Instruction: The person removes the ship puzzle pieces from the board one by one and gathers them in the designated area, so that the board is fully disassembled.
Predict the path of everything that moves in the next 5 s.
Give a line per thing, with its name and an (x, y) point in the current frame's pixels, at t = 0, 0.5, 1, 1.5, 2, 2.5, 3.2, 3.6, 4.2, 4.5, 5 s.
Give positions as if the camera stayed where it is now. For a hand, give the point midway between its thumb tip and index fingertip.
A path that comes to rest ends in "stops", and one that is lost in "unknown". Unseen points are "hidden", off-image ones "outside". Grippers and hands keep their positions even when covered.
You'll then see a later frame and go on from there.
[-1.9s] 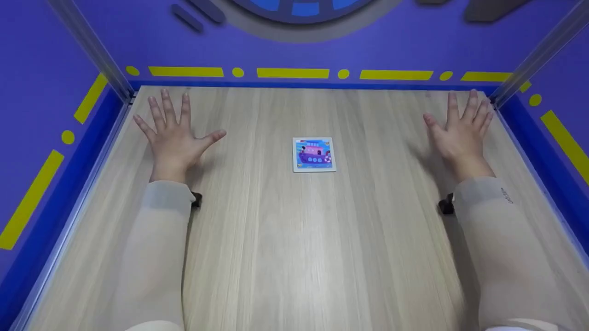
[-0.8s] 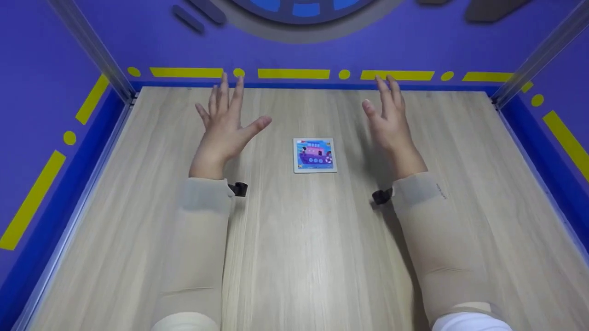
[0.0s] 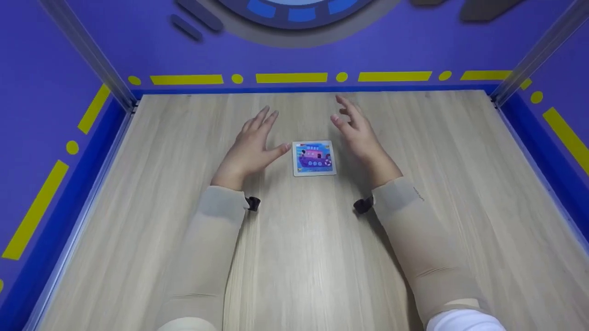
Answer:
left hand: (288, 132) (298, 150) (300, 158) (303, 168) stops
right hand: (337, 108) (321, 124) (313, 144) (312, 153) (313, 156) (314, 157) (314, 159) (312, 159) (307, 156) stops

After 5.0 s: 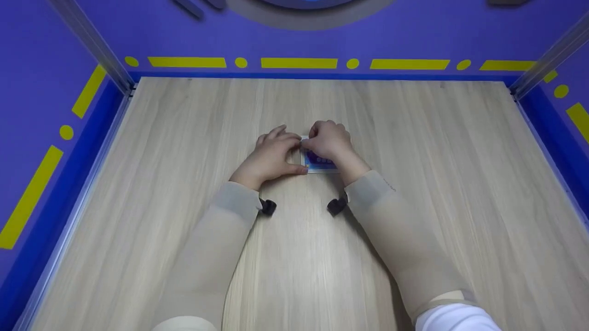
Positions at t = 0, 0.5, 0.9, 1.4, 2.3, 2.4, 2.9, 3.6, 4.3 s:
light blue corner puzzle piece with white label: hidden hidden hidden (311, 145) (311, 143) (311, 143) (312, 140) (352, 112) (372, 119)
right hand: (310, 146) (310, 147) (310, 147) (315, 147) (319, 145) (320, 143) (320, 138) (359, 112) (379, 116)

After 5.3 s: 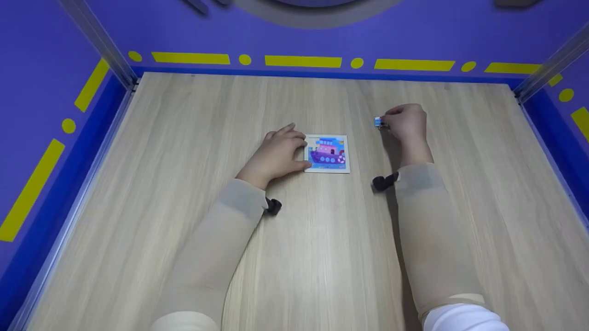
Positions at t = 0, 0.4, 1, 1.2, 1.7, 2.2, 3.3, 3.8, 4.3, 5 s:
right hand: (385, 121) (386, 118) (372, 114) (359, 116) (332, 131) (324, 145) stops

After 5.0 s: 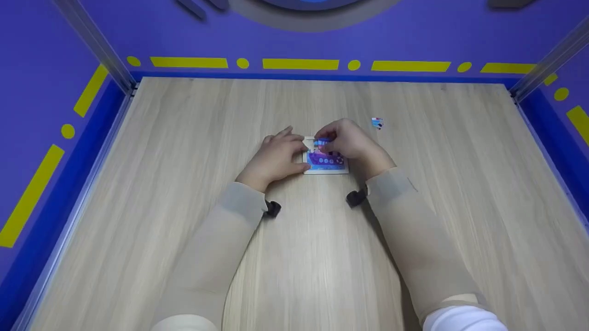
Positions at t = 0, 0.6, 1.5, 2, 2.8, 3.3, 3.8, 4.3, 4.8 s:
blue and pink ship cabin puzzle piece: (322, 144) (323, 144) (326, 141) (337, 128) (384, 102) (400, 104) (402, 112) (400, 119) (399, 122)
right hand: (321, 148) (326, 145) (331, 140) (344, 130) (389, 104) (407, 105) (411, 110) (407, 118) (409, 123)

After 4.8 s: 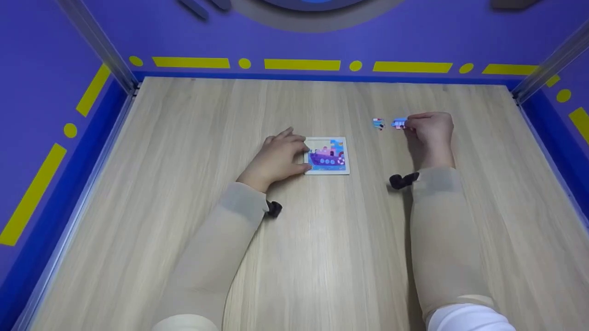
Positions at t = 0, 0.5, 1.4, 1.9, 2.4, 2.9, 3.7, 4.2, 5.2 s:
right hand: (410, 124) (411, 118) (366, 119) (346, 137) (338, 151) (338, 153) (337, 154) (338, 150) (345, 138)

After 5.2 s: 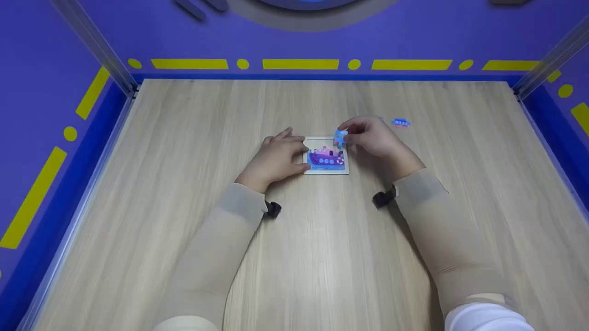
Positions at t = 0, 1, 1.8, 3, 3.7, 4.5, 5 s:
blue sky corner puzzle piece: (341, 138) (398, 104) (422, 104) (426, 122) stops
right hand: (344, 137) (402, 104) (427, 103) (432, 124) (397, 108) (343, 119) (330, 134)

